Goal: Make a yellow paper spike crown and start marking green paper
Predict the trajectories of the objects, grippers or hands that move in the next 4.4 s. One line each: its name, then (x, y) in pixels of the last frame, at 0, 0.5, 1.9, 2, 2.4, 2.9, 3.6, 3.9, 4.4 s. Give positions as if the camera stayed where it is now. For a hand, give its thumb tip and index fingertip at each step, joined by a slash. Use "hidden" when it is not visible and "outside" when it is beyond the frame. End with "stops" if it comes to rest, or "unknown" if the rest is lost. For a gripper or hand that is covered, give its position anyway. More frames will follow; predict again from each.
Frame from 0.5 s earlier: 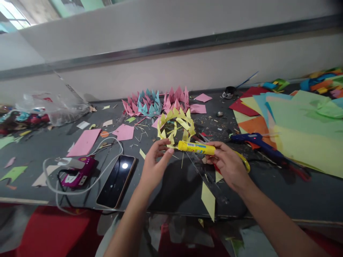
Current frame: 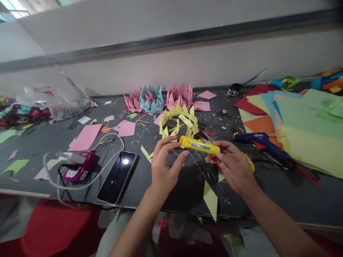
yellow glue tube: (199, 146) (196, 148) (201, 150) (201, 149) (200, 150) (207, 159) (220, 159) (222, 166) (212, 156)
left hand: (184, 152)/(182, 145) (177, 149)/(180, 147) (168, 145)/(172, 143) (169, 147)/(175, 144) (180, 153)/(183, 148) (189, 162)/(191, 160) (202, 166)/(207, 165) (213, 181)/(215, 177) (199, 164)/(201, 163)
right hand: (215, 153)/(213, 145) (212, 155)/(211, 147) (219, 152)/(216, 146) (220, 151)/(216, 145) (218, 155)/(215, 147) (225, 158)/(214, 153) (240, 146)/(226, 147) (232, 146)/(220, 151) (222, 141)/(213, 144)

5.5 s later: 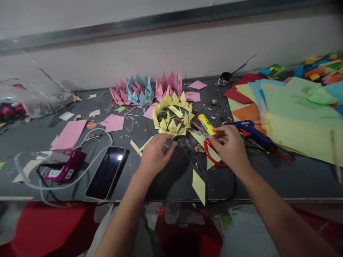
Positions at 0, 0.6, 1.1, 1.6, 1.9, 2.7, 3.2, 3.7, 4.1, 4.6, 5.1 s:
yellow glue tube: (207, 126) (200, 127) stops
blue hot glue gun: (248, 129) (244, 125) (244, 123) (273, 108) (270, 111) (294, 104) (226, 124) (240, 111) (247, 109) (251, 121) (213, 133)
yellow paper spike crown: (173, 116) (173, 116) (173, 116) (173, 116) (169, 115) (171, 120) (173, 129) (174, 130) (171, 131) (168, 130) (165, 126)
yellow diamond-shaped folded paper: (199, 186) (199, 208) (167, 147) (147, 128) (152, 132) (163, 143) (175, 164) (145, 144) (142, 140) (139, 134) (134, 127)
left hand: (176, 145)/(177, 140) (201, 202)/(210, 188) (169, 149)/(176, 142) (157, 121)/(158, 119) (168, 121)/(172, 121) (168, 139)/(174, 139) (174, 162)/(181, 159) (149, 136)/(157, 148) (161, 107)/(153, 108) (149, 109)/(151, 107) (145, 113)/(136, 125)
right hand: (210, 135)/(212, 133) (241, 131)/(241, 129) (251, 127)/(252, 129) (276, 118)/(267, 124) (275, 122)/(269, 125) (271, 119)/(286, 112) (229, 136)/(230, 125) (233, 125)/(238, 124) (238, 122)/(242, 123) (244, 132)/(245, 130) (216, 142)/(217, 132)

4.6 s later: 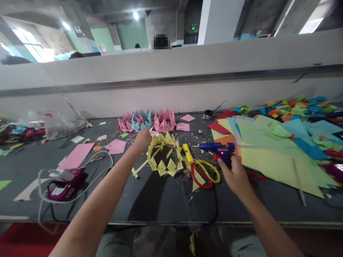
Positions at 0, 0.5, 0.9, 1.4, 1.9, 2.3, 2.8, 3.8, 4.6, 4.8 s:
blue hot glue gun: (221, 150) (194, 157) (183, 158) (186, 158) (188, 159) (189, 159) (188, 160) (229, 147) (207, 133) (206, 133)
yellow paper spike crown: (165, 154) (159, 151) (165, 155) (168, 156) (169, 157) (170, 156) (169, 156) (156, 157) (153, 157) (152, 159)
yellow diamond-shaped folded paper: (139, 156) (136, 151) (148, 160) (156, 160) (159, 161) (159, 160) (158, 159) (133, 148) (127, 146) (127, 147)
left hand: (149, 136)/(151, 135) (145, 142)/(139, 150) (160, 151)/(150, 160) (166, 152)/(157, 161) (169, 153)/(160, 162) (169, 153)/(160, 161) (167, 151)/(158, 159) (143, 145)/(135, 150) (137, 144)/(130, 150) (136, 144)/(130, 150)
right hand: (219, 158)/(221, 157) (198, 165)/(200, 157) (187, 165)/(191, 158) (191, 166)/(193, 158) (194, 165)/(195, 159) (196, 167)/(197, 161) (197, 167)/(196, 160) (230, 155)/(232, 153) (210, 138)/(213, 134) (210, 137)/(213, 135)

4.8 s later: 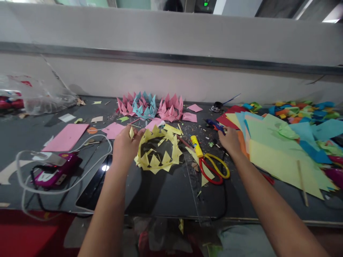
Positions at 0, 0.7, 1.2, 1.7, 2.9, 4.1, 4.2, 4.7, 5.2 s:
yellow paper spike crown: (158, 148) (153, 154) (153, 154) (153, 154) (151, 144) (159, 143) (163, 143) (161, 150) (163, 143)
yellow diamond-shaped folded paper: (132, 132) (157, 145) (161, 135) (162, 140) (171, 133) (182, 155) (183, 156) (185, 167) (190, 153)
left hand: (142, 130)/(135, 137) (159, 136)/(166, 160) (162, 140)/(161, 139) (163, 150)/(165, 142) (137, 150)/(144, 151) (148, 138)/(148, 128) (146, 133)/(142, 125) (157, 147)/(149, 143) (147, 133)/(147, 127)
right hand: (220, 131)/(222, 128) (161, 150)/(158, 139) (168, 141)/(176, 139) (166, 151)/(164, 140) (167, 139)/(166, 139) (181, 155)/(177, 156) (183, 156)/(177, 158) (185, 167)/(180, 169) (185, 156)/(187, 153)

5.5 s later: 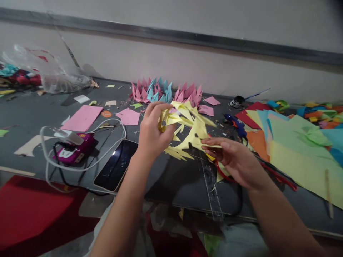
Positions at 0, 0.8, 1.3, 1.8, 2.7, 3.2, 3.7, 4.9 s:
yellow paper spike crown: (184, 129) (193, 137) (195, 136) (196, 136) (197, 136) (197, 136) (197, 136) (194, 138)
yellow diamond-shaped folded paper: (211, 146) (200, 148) (198, 150) (196, 149) (195, 151) (194, 152) (192, 152) (190, 154)
left hand: (170, 123)/(175, 110) (187, 130)/(192, 118) (188, 129)/(192, 119) (187, 129)/(193, 118) (190, 128)/(194, 119) (189, 129)/(194, 119) (189, 128)/(195, 119) (187, 131)/(192, 123)
right hand: (219, 144)/(208, 145) (194, 155)/(189, 151) (192, 158)/(187, 153) (192, 158)/(187, 153) (193, 160)/(186, 154) (191, 160)/(186, 155) (190, 160)/(186, 155) (189, 169)/(186, 157)

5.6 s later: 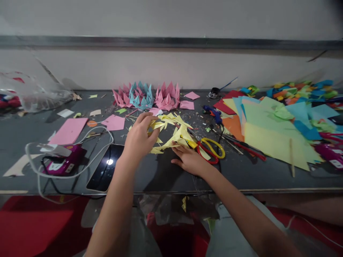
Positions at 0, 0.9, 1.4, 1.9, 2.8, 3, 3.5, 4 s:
right hand: (172, 161)/(171, 147) (173, 155)/(171, 147) (173, 153)/(172, 148) (174, 154)/(172, 150) (175, 153)/(170, 149) (175, 151)/(170, 150) (175, 151)/(169, 146) (173, 150)/(168, 145)

